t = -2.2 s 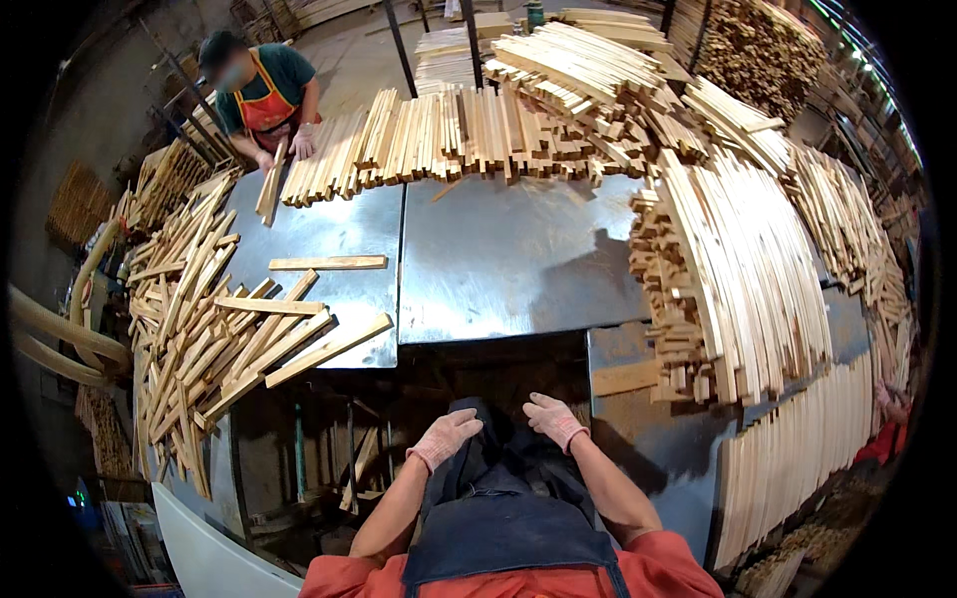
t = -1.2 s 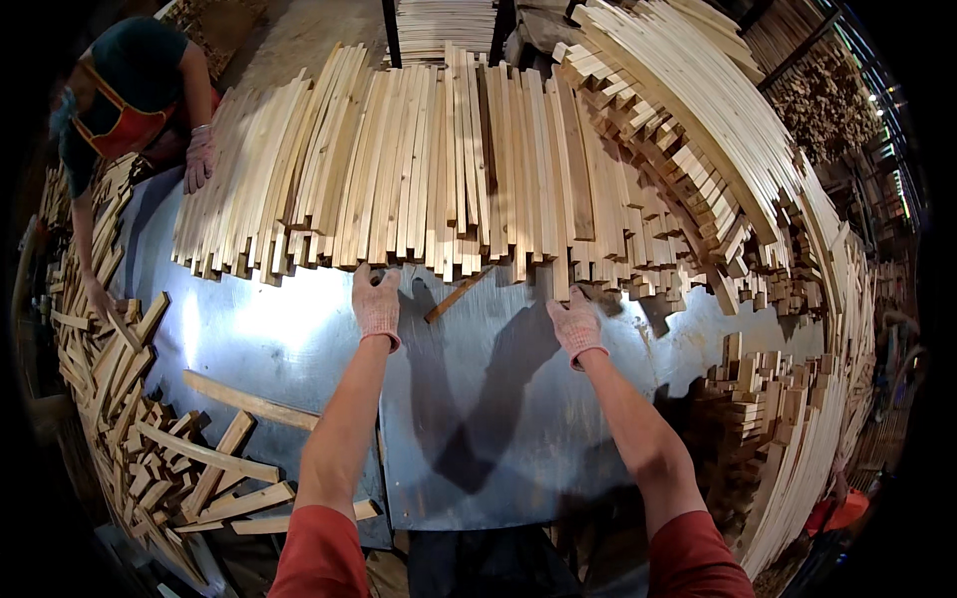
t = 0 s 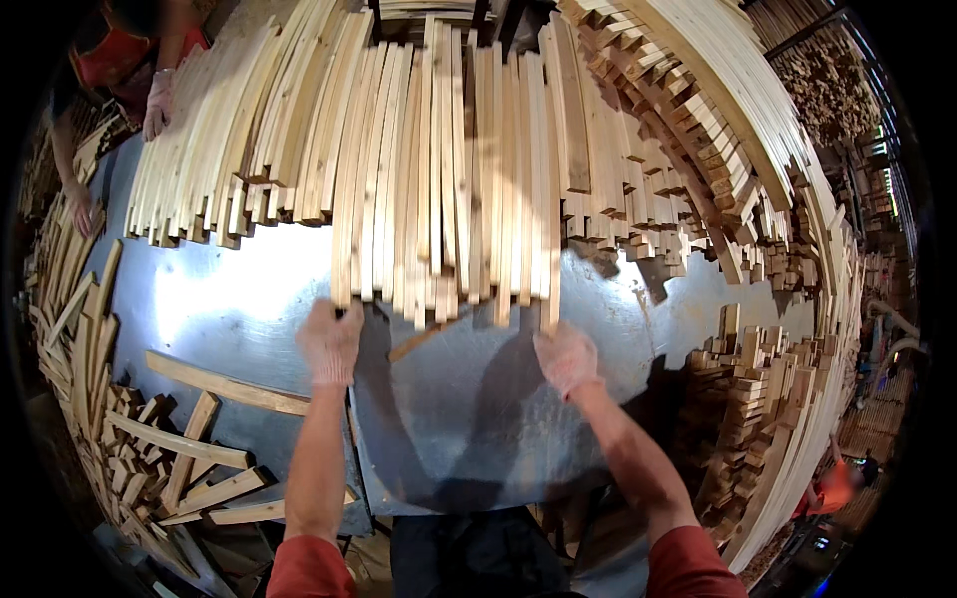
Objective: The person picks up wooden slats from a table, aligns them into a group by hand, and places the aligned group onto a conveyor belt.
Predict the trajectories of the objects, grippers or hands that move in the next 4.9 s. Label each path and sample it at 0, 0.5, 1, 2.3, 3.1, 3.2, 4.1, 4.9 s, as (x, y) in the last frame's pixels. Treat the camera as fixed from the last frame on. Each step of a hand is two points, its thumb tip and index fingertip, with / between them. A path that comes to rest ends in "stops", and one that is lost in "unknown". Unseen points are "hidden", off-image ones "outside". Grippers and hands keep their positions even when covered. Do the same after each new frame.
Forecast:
bundle of pale wooden slats: (446, 176) (431, 282) (447, 330) (518, 491) (518, 491) (518, 491) (496, 452) (534, 477)
small bunch of wooden slats: hidden hidden hidden (655, 476) (795, 516) (786, 548) (773, 540) (773, 540)
small bunch of wooden slats: hidden hidden hidden hidden hidden hidden (501, 403) (528, 424)
left hand: (355, 304)/(337, 317) (345, 408)/(325, 399) (362, 373)/(347, 379) (680, 524)/(669, 498) (778, 536)/(791, 510) (784, 553)/(809, 522) (541, 310)/(533, 282) (580, 298)/(566, 250)
right hand: (540, 332)/(552, 341) (543, 415)/(554, 406) (531, 366)/(554, 365) (642, 596)/(670, 561) outside outside/(611, 589) (510, 539)/(513, 523) (527, 560)/(520, 542)

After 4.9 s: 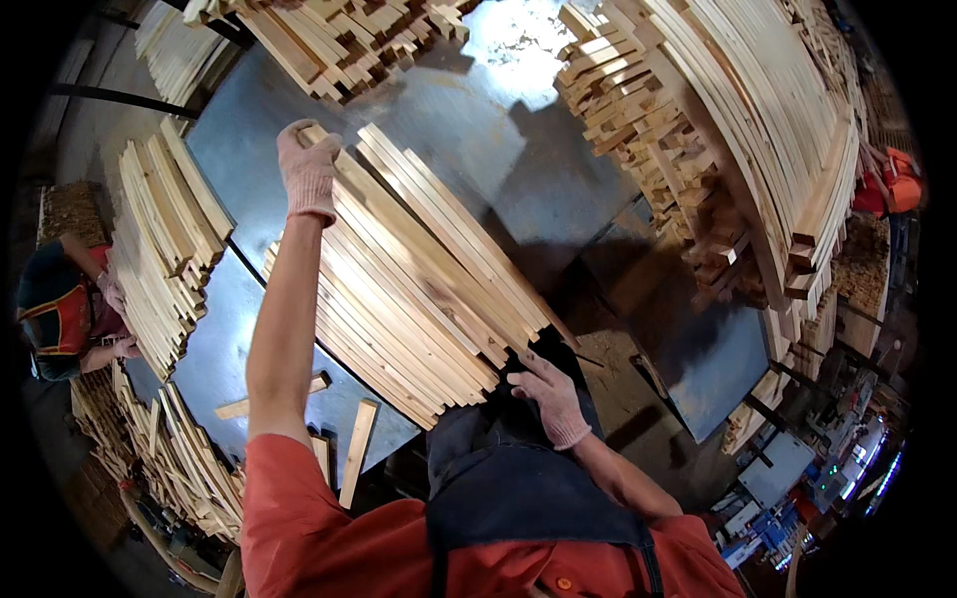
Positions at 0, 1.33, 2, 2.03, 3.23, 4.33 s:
bundle of pale wooden slats: (401, 296) (401, 296) (414, 280) (411, 279) (429, 329) outside
small bunch of wooden slats: (411, 247) (831, 191) hidden hidden hidden hidden
left hand: (340, 136)/(310, 122) (825, 181)/(800, 159) (368, 358)/(338, 358) (368, 355)/(338, 354) (425, 386)/(398, 372) outside/(565, 594)
right hand: (522, 373)/(518, 359) (655, 373)/(631, 347) (535, 237)/(542, 200) (527, 231)/(537, 192) (502, 264)/(492, 242) outside/(490, 597)

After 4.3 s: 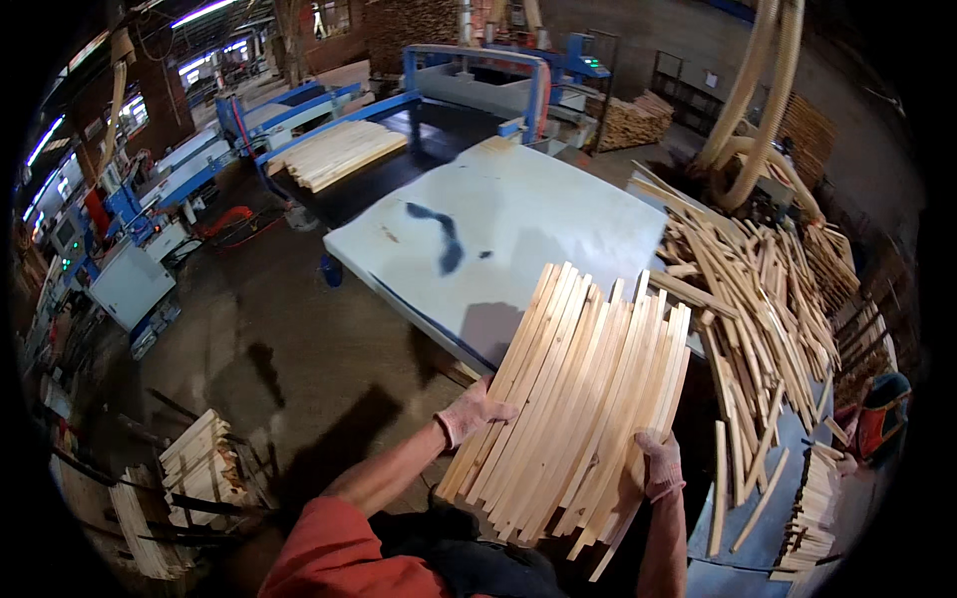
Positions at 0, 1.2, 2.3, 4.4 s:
bundle of pale wooden slats: (576, 404) (419, 201) (379, 185) (417, 112)
left hand: (521, 409)/(516, 383) (397, 190)/(386, 177) (365, 183)/(367, 169) (278, 286)/(276, 296)
right hand: (642, 433)/(647, 415) (445, 204)/(456, 205) (407, 193)/(438, 190) (386, 202)/(407, 204)

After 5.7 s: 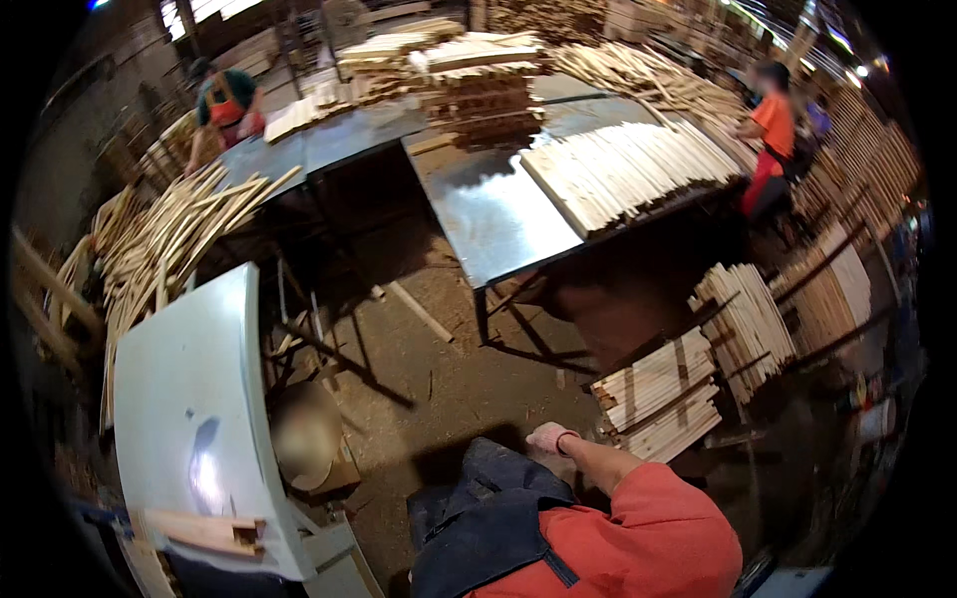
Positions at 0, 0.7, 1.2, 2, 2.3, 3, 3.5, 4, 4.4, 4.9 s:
bundle of pale wooden slats: (580, 182) (580, 182) (580, 182) (570, 172) (559, 182) (551, 181) (521, 198) (401, 215) (271, 332) (197, 399)
left hand: (409, 549)/(415, 556) (377, 408)/(378, 416) (437, 270)/(439, 279) (525, 213)/(511, 207) (513, 206)/(497, 198) (520, 207)/(509, 211) (502, 226)/(484, 235) (390, 252)/(365, 260) (290, 394)/(274, 403) (214, 449)/(220, 481)
right hand: (526, 444)/(537, 446) (547, 385)/(551, 387) (605, 265)/(623, 268) (628, 221)/(631, 228) (613, 199)/(621, 196) (588, 215)/(595, 216) (574, 205)/(573, 206) (455, 179)/(448, 179) (299, 258)/(286, 260) (207, 341)/(204, 339)

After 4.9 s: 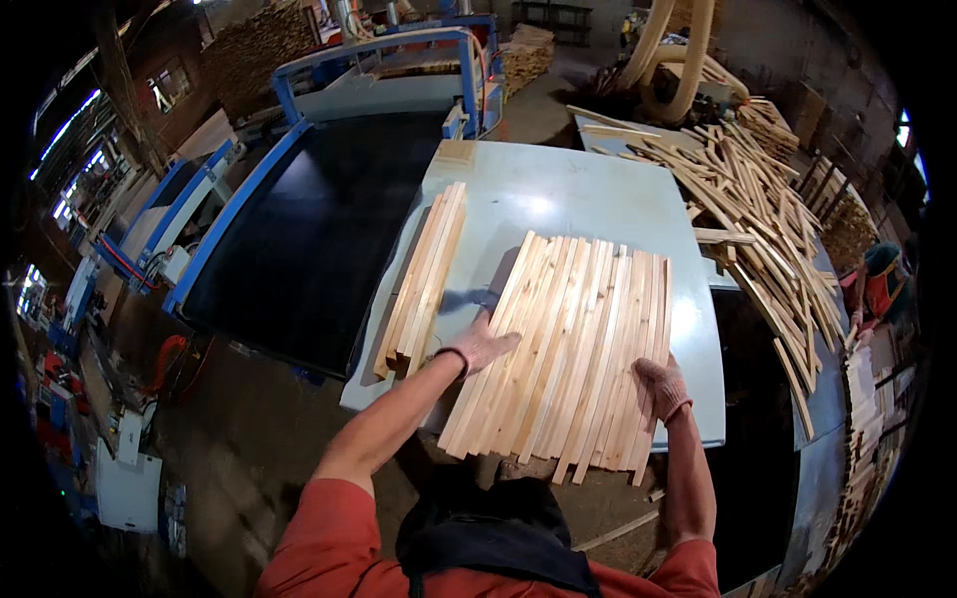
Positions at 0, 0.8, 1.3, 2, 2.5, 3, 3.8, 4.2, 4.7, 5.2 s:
bundle of pale wooden slats: (568, 351) (462, 295) (313, 276) (269, 255) (274, 202) stops
narrow stack of wooden slats: (423, 277) (384, 267) (261, 252) (232, 238) hidden hidden hidden hidden hidden hidden
left hand: (517, 340)/(488, 319) (395, 269)/(371, 256) (269, 254)/(257, 242) (233, 251)/(222, 245) (292, 251)/(300, 244) (529, 427)/(542, 423) (691, 482)/(687, 479) (677, 537)/(676, 532) outside/(687, 588) outside/(703, 586)
right hand: (640, 359)/(647, 343) (544, 289)/(549, 281) (355, 266)/(370, 258) (276, 255)/(310, 254) (296, 369)/(296, 361) (514, 508)/(525, 494) outside outside outside outside

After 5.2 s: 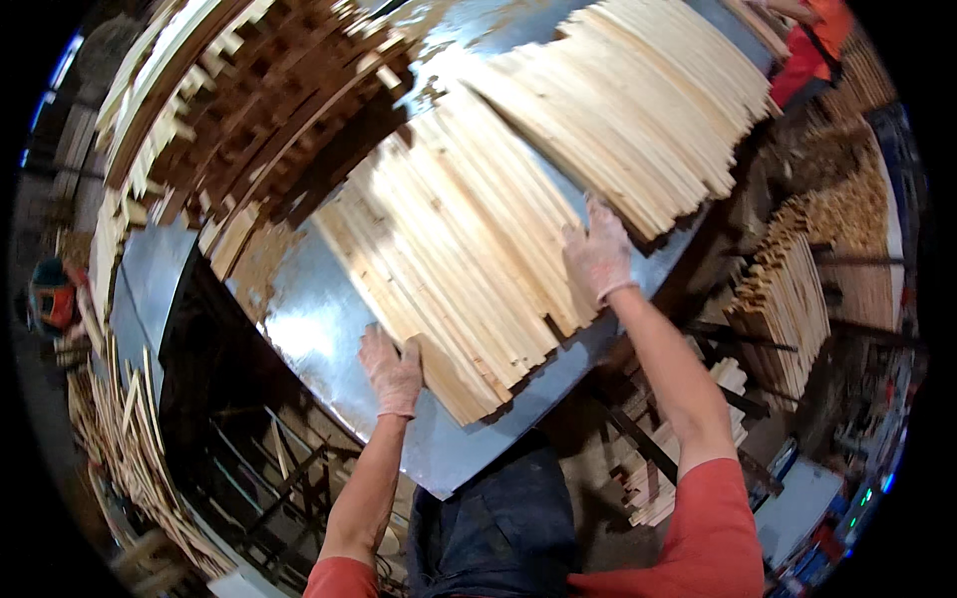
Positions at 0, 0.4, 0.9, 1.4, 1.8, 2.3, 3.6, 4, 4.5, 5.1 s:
bundle of pale wooden slats: (456, 254) (445, 279) (443, 425) (450, 450) (426, 469) (317, 568) outside outside outside outside
left hand: (412, 343)/(379, 325) (413, 349)/(369, 344) (401, 468)/(385, 445) (412, 488)/(410, 469) (410, 526)/(399, 503) outside outside outside outside outside
right hand: (573, 232)/(589, 201) (528, 224)/(555, 204) (544, 401)/(571, 380) (539, 411)/(538, 409) (538, 408)/(527, 406) (316, 554)/(319, 537) outside outside outside outside

